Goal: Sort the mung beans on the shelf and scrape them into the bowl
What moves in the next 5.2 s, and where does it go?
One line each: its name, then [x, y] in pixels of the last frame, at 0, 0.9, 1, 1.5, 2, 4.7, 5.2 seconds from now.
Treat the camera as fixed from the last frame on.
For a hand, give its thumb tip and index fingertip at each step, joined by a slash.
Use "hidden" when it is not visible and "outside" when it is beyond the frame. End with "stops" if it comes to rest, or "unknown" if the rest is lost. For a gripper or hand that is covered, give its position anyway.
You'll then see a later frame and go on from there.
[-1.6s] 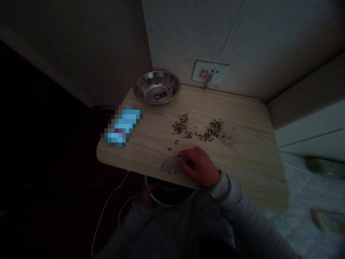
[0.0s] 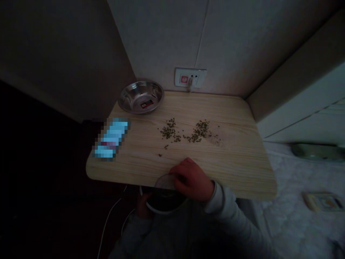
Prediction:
clear plastic protractor scraper: [165, 183] [166, 182] [165, 182] [165, 181] [167, 171] [170, 173] [170, 169]
large metal bowl of mung beans: [164, 197] [164, 197] [164, 197] [166, 197] [163, 194] [172, 217] [170, 224]
left hand: [152, 191]/[152, 189] [152, 188]/[152, 185] [151, 189]/[152, 186] [152, 191]/[152, 190] [151, 192]/[150, 193] [156, 221]/[156, 216] [151, 234]/[158, 220]
right hand: [175, 181]/[168, 176] [175, 179]/[169, 174] [175, 179]/[169, 174] [176, 177]/[169, 173] [178, 169]/[173, 166] [180, 172]/[173, 163] [181, 171]/[176, 161]

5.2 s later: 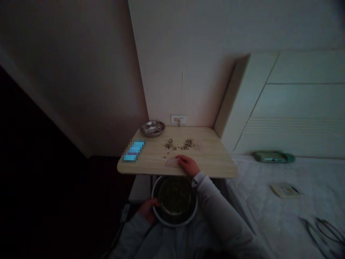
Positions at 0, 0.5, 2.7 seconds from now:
clear plastic protractor scraper: [172, 163] [174, 161] [178, 159]
large metal bowl of mung beans: [174, 199] [170, 195] [165, 200]
left hand: [161, 207]/[166, 197] [156, 203]/[162, 193] [153, 188]/[154, 186]
right hand: [179, 161]/[175, 159] [181, 160]/[179, 157] [185, 159]/[184, 157]

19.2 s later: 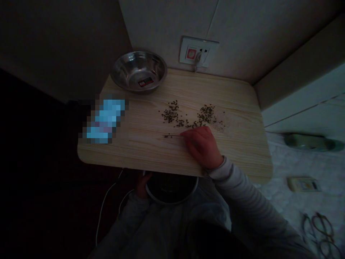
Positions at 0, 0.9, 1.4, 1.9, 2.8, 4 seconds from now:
clear plastic protractor scraper: [174, 135] [172, 139] [172, 137] [169, 141] [170, 148] [177, 147]
small cluster of mung beans: [168, 136] [167, 139] [167, 145] [167, 147] [166, 151] [166, 153]
right hand: [188, 141]/[180, 136] [186, 144]/[178, 140] [187, 144]/[178, 139] [184, 148]/[176, 142] [185, 155]/[177, 150] [192, 154]/[185, 149]

